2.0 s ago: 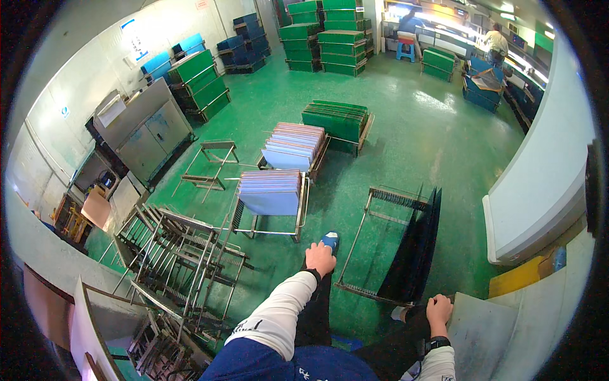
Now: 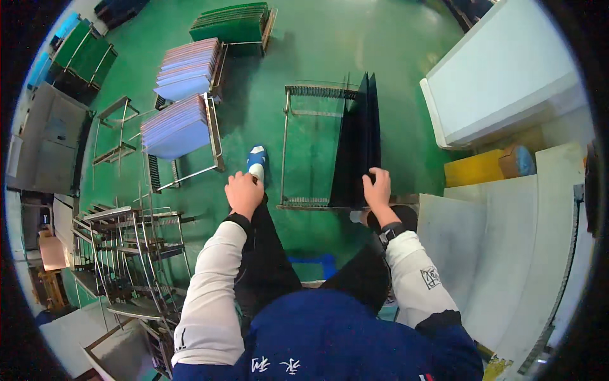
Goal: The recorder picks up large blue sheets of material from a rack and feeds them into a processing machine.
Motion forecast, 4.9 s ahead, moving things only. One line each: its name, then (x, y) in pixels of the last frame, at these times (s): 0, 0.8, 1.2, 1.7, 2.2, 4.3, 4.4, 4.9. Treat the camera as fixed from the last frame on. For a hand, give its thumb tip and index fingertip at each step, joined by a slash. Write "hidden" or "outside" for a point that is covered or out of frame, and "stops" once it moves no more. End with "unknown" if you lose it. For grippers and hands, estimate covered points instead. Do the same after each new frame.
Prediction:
large blue sheet: (375, 133) (379, 141) (380, 138) (378, 140) (382, 135) (569, 267) (569, 265) (578, 241)
right hand: (365, 177)/(372, 171) (388, 164)/(381, 172) (385, 162)/(387, 170) (384, 147)/(387, 154) (390, 128)/(394, 134) (564, 268)/(561, 274) (564, 268)/(561, 273) (576, 256)/(576, 257)

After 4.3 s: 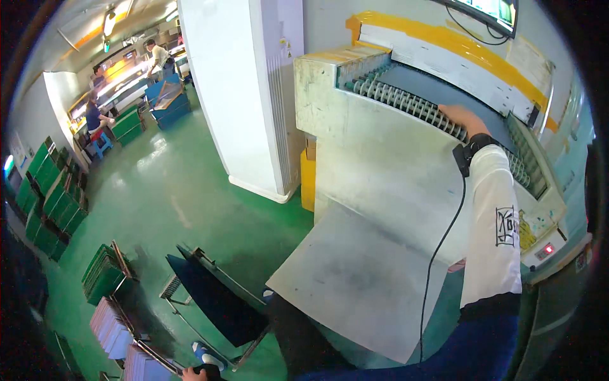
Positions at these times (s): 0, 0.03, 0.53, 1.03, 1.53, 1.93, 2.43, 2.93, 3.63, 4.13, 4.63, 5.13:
large blue sheet: (440, 96) (437, 96) (421, 73) hidden hidden hidden hidden hidden hidden hidden hidden (466, 97)
large blue sheet: hidden hidden hidden (222, 277) (222, 277) (226, 274) (224, 271) (213, 269) (205, 244) (328, 150) (463, 154) (469, 160)
large blue sheet: hidden hidden hidden (209, 303) (209, 303) (209, 303) (211, 300) (205, 303) (139, 331) (143, 321) (209, 303) (267, 296)
left hand: (205, 370)/(191, 369) (205, 370)/(191, 369) (205, 368)/(196, 366) (202, 374)/(196, 375) (205, 325)/(206, 329) (211, 308)/(219, 317) (212, 301)/(213, 306) (209, 309)/(211, 312) (138, 342)/(140, 343) (118, 346)/(118, 340) (165, 333)/(174, 327) (235, 328)/(235, 319)
right hand: (438, 107)/(445, 109) (438, 106)/(444, 109) (432, 80)/(435, 79) (218, 224)/(226, 223) (226, 278)/(232, 276) (232, 277)/(242, 279) (237, 281)/(243, 278) (230, 280)/(236, 277) (222, 221)/(227, 219) (428, 166)/(414, 157) (449, 184)/(449, 179) (434, 164)/(423, 168)

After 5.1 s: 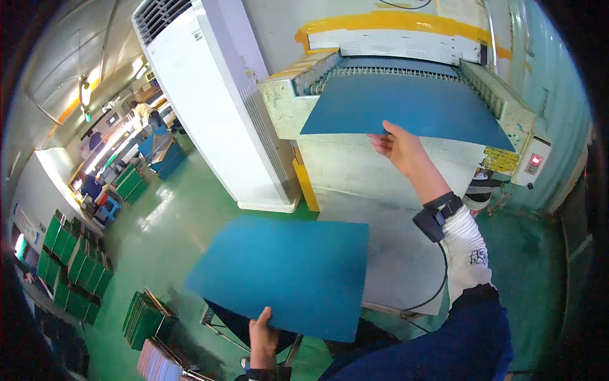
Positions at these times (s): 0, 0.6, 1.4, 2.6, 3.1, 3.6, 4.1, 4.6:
large blue sheet: (404, 106) (401, 91) (396, 87) (327, 90) stops
large blue sheet: (290, 274) (338, 263) (338, 262) (336, 260) (331, 258) (333, 258) (335, 259) (337, 253)
left hand: (270, 312)/(269, 305) (330, 299)/(331, 299) (336, 302)/(335, 299) (344, 300)/(345, 303) (349, 289)/(351, 288) (351, 271)/(359, 274) (348, 274)/(359, 277) (340, 272)/(346, 271)
right hand: (386, 122)/(380, 129) (375, 101)/(369, 108) (371, 97)/(363, 102) (342, 203)/(336, 219) (363, 297)/(351, 309) (363, 276)/(354, 290) (378, 256)/(373, 264) (390, 255)/(382, 263)

